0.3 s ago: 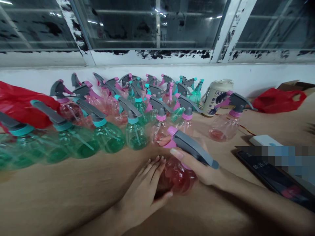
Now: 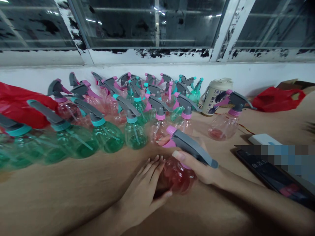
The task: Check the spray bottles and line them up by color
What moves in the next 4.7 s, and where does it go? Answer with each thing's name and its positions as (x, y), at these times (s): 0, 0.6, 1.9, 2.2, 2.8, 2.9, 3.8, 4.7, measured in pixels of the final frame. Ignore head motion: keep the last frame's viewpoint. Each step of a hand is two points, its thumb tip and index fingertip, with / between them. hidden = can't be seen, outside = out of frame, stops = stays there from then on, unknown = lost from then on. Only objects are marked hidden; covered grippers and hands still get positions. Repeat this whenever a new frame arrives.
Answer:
right hand: (172, 156)/(163, 146) (170, 149)/(166, 150) (170, 151)/(166, 148) (171, 149)/(168, 148) (175, 145)/(175, 152) (175, 145)/(174, 152) (174, 152)/(167, 142) (174, 148)/(177, 153)

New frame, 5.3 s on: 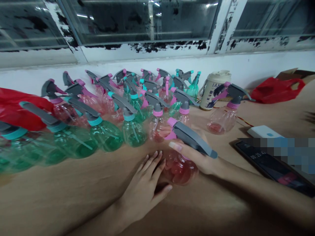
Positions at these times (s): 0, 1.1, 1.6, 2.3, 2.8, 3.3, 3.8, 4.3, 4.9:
pink spray bottle with grey trigger head: (183, 156) (183, 156) (184, 157) (183, 158) (217, 135) (207, 118) stops
pale pink spray bottle with grey trigger head: (226, 112) (226, 112) (226, 112) (226, 112) (226, 112) (226, 112) (226, 112) (227, 107) (244, 113)
left hand: (170, 187)/(166, 164) (170, 187)/(166, 162) (169, 186)/(166, 164) (170, 185)/(166, 161) (169, 184)/(165, 160) (167, 179)/(165, 158) (164, 176)/(165, 156) (160, 174)/(163, 154) (160, 173)/(159, 155)
right hand: (169, 147)/(164, 139) (168, 142)/(172, 147) (166, 151)/(168, 147) (181, 170)/(177, 137) (217, 140)/(216, 128) (208, 119)/(210, 112) (209, 119)/(212, 107) (231, 107)/(236, 101) (243, 109)/(243, 105)

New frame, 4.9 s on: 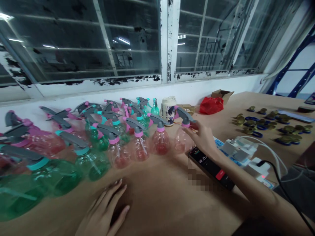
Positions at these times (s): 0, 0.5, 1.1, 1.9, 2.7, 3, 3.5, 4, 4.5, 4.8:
pale pink spray bottle with grey trigger head: (184, 132) (144, 184) (129, 199) (124, 189) (123, 185) (123, 185) (124, 184) stops
left hand: (124, 208)/(124, 186) (138, 222)/(124, 183) (134, 232)/(124, 187) (133, 223)/(124, 189) (128, 214)/(123, 190) (126, 213)/(121, 189) (123, 212)/(121, 191) stops
right hand: (183, 128)/(185, 125) (144, 183)/(146, 168) (106, 210)/(111, 191) (113, 182)/(114, 175) (108, 178)/(110, 171) (109, 178)/(108, 170) (110, 179)/(111, 175) (109, 179)/(110, 174) (108, 176)/(111, 173) (110, 178)/(107, 165)

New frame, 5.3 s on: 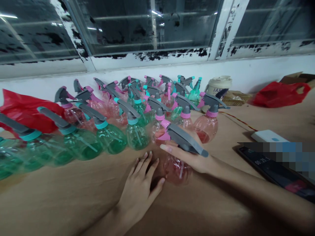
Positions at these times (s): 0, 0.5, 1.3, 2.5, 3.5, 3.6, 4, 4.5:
right hand: (163, 150)/(160, 137) (162, 145)/(171, 147) (165, 147)/(159, 136) (164, 148)/(165, 143) (164, 145)/(166, 143) (165, 144)/(171, 148) (163, 153)/(162, 143) (169, 168)/(173, 153)

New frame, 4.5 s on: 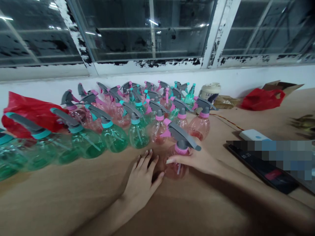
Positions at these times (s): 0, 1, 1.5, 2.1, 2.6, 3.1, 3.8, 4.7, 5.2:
pale pink spray bottle with grey trigger head: (179, 153) (235, 116) (221, 115) (221, 121) stops
green spray bottle with grey trigger head: hidden hidden hidden hidden outside outside outside (170, 157) (171, 152)
left hand: (161, 172)/(158, 158) (162, 169)/(162, 156) (176, 173)/(178, 157) (169, 179)/(174, 161) (86, 214)/(98, 190) outside outside (183, 181)/(166, 147) (165, 184)/(160, 149)
right hand: (169, 159)/(172, 147) (238, 110)/(235, 109) (221, 112)/(218, 110) (232, 146)/(232, 136) (111, 206)/(102, 195) outside (11, 232)/(14, 206) (162, 149)/(154, 134) (166, 145)/(153, 135)

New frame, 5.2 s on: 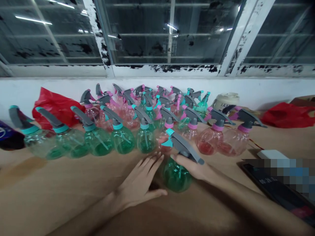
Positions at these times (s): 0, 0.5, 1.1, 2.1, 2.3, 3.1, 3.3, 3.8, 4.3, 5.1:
green spray bottle with grey trigger head: (179, 165) (179, 163) (178, 162) (178, 160) stops
left hand: (168, 195)/(167, 157) (164, 190)/(164, 162) (164, 188)/(163, 162) (163, 187)/(162, 163) stops
right hand: (174, 155)/(161, 143) (172, 156)/(165, 151) (167, 148)/(163, 148) (166, 151)/(161, 139) (167, 151)/(163, 148) (167, 151)/(164, 142) (167, 150)/(163, 142) (167, 152)/(163, 140) (167, 147)/(171, 152) (168, 151)/(169, 151)

